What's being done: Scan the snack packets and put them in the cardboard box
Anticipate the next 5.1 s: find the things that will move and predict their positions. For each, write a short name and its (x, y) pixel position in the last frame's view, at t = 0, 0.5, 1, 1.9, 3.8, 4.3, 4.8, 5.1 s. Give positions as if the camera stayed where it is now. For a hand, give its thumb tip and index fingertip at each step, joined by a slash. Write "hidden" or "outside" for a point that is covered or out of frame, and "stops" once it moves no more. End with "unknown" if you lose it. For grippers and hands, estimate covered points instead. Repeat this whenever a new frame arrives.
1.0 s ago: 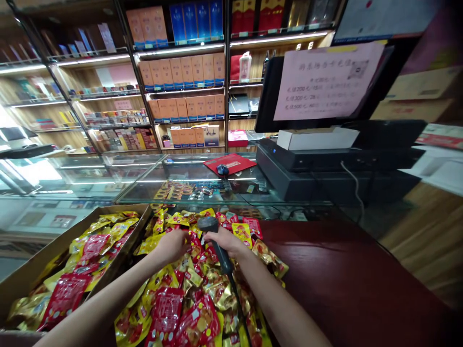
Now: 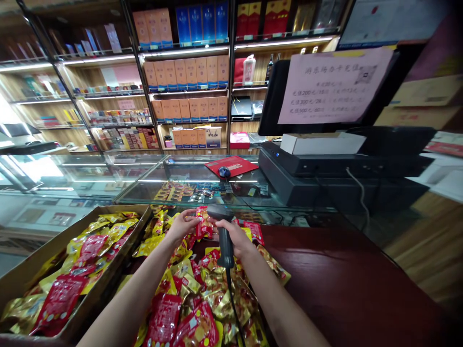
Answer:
black handheld barcode scanner: (224, 231) (218, 229) (192, 243) (187, 250) (86, 200) (103, 206) (216, 218) (213, 235)
red snack packet: (205, 223) (196, 218) (192, 212) (194, 210) (82, 200) (45, 272) stops
left hand: (203, 218)/(198, 213) (198, 218)/(199, 220) (184, 214)/(187, 213) (186, 213)/(189, 212) (44, 208)/(36, 204) (53, 220)/(46, 215) unknown
right hand: (216, 223)/(212, 219) (210, 226)/(207, 220) (183, 238)/(185, 242) (176, 251)/(178, 255) (71, 201)/(69, 202) (87, 207)/(89, 208) (206, 215)/(204, 215) (204, 230)/(206, 228)

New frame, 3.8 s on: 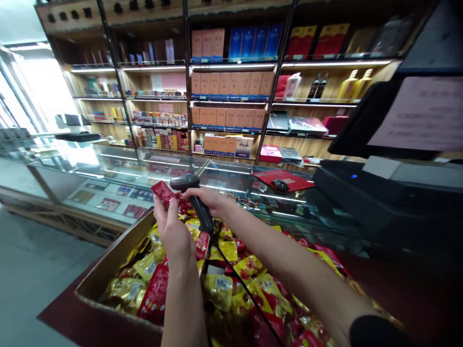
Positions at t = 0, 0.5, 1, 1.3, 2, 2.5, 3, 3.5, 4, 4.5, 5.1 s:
black handheld barcode scanner: (195, 198) (207, 206) (315, 239) (304, 257) (298, 257) (304, 254) (283, 265) (282, 265) (283, 266) (296, 250) (212, 226)
red snack packet: (166, 195) (130, 262) stops
gold foil snack packet: hidden hidden hidden hidden (274, 250) (276, 234) (257, 226) (257, 226) (257, 226) (271, 237) (188, 232)
left hand: (171, 200)/(153, 194) (175, 213)/(158, 206) unknown
right hand: (183, 197)/(183, 198) (194, 205)/(195, 206) (301, 233)/(298, 232) (292, 248)/(292, 247) (288, 250)/(285, 251) (293, 250)/(287, 245) (270, 264)/(275, 268) (270, 265)/(277, 274) (271, 265)/(276, 271) (284, 237)/(280, 235) (200, 220)/(206, 224)

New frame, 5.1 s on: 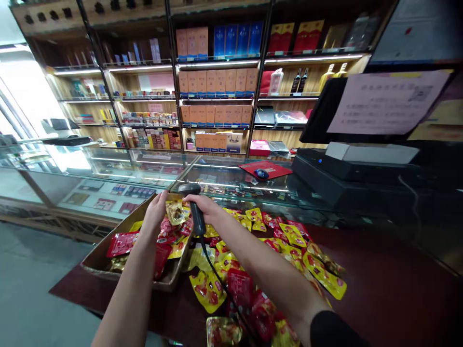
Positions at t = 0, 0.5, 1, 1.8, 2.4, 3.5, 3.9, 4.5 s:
black handheld barcode scanner: (195, 204) (238, 215) (250, 219) (270, 225) (267, 225) (250, 237) (250, 237) (263, 225)
red snack packet: hidden hidden (242, 232) (245, 216) (248, 211) (234, 208) (234, 208) (241, 212)
left hand: (170, 190)/(174, 193) (218, 198)/(219, 199) (239, 221)/(235, 229) (251, 222)/(246, 216) (244, 213)/(240, 210) (235, 209)/(227, 210) (235, 209)/(226, 209) (239, 210)/(235, 210)
right hand: (184, 200)/(190, 203) (227, 207)/(230, 209) unknown

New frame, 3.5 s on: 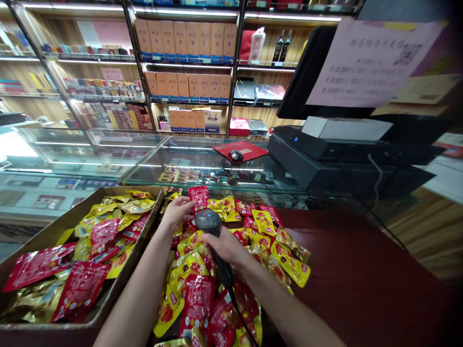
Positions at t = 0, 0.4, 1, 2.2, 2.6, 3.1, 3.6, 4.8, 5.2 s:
black handheld barcode scanner: (213, 235) (213, 235) (229, 219) (221, 294) outside (258, 263) (251, 248) (244, 206) (237, 205)
gold foil snack packet: (180, 346) (180, 346) (180, 346) (180, 346) outside (205, 300) (208, 261) (223, 202) (211, 190)
red snack packet: (198, 303) (198, 303) (198, 303) (198, 303) (196, 310) (215, 235) (220, 246) stops
left hand: (198, 202)/(191, 202) (198, 202)/(190, 201) (202, 202)/(199, 203) (185, 293)/(188, 258) outside (225, 269)/(236, 253) (212, 233)/(213, 230) (221, 205)/(216, 197) (214, 202)/(210, 198)
right hand: (202, 237)/(206, 242) (203, 237)/(207, 242) (219, 206)/(218, 206) (203, 288)/(198, 278) outside (253, 263)/(238, 254) (245, 247)/(236, 238) (234, 205)/(229, 201) (224, 206)/(224, 206)

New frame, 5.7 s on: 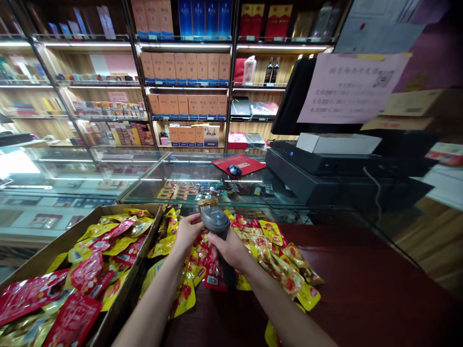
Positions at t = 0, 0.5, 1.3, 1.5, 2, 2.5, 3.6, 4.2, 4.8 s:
black handheld barcode scanner: (219, 234) (220, 236) (199, 222) (139, 223) (140, 240) (250, 255) (222, 248) (215, 253) (216, 253)
gold foil snack packet: (207, 207) (208, 209) (172, 210) (109, 212) hidden hidden hidden hidden hidden
red snack packet: (215, 271) (215, 271) (215, 271) (215, 271) (215, 271) (215, 271) (201, 214) stops
left hand: (212, 222)/(210, 216) (213, 222)/(211, 219) (176, 216)/(172, 206) (111, 219)/(110, 206) (126, 232)/(122, 213) (213, 242)/(210, 237) (200, 211)/(193, 211) stops
right hand: (208, 235)/(211, 245) (208, 235)/(212, 245) (186, 220)/(185, 216) (121, 222)/(123, 219) (123, 240)/(124, 235) (238, 252)/(235, 246) (210, 251)/(211, 250) (205, 260)/(208, 265) (206, 260)/(208, 266)

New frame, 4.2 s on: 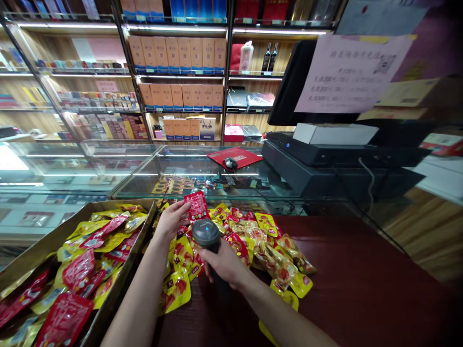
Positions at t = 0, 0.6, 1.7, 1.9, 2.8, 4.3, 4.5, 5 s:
black handheld barcode scanner: (211, 247) (211, 246) (202, 231) (114, 236) (240, 244) (229, 239) (218, 247) (214, 249)
red snack packet: (196, 207) (197, 208) (173, 224) (83, 240) (67, 321) stops
red snack packet: hidden hidden hidden hidden (223, 266) (202, 214) (203, 209) (202, 207)
left hand: (191, 204)/(188, 203) (192, 204)/(189, 204) (123, 210)/(161, 209) outside/(50, 220) (194, 210)/(210, 211) (205, 214)/(202, 211) (205, 211)/(201, 209) (203, 209)/(199, 207)
right hand: (200, 253)/(203, 259) (201, 253)/(203, 260) (189, 220)/(187, 217) (89, 233)/(96, 229) (229, 234)/(228, 232) (215, 238)/(215, 234) (205, 249)/(206, 249) (203, 255)/(205, 261)

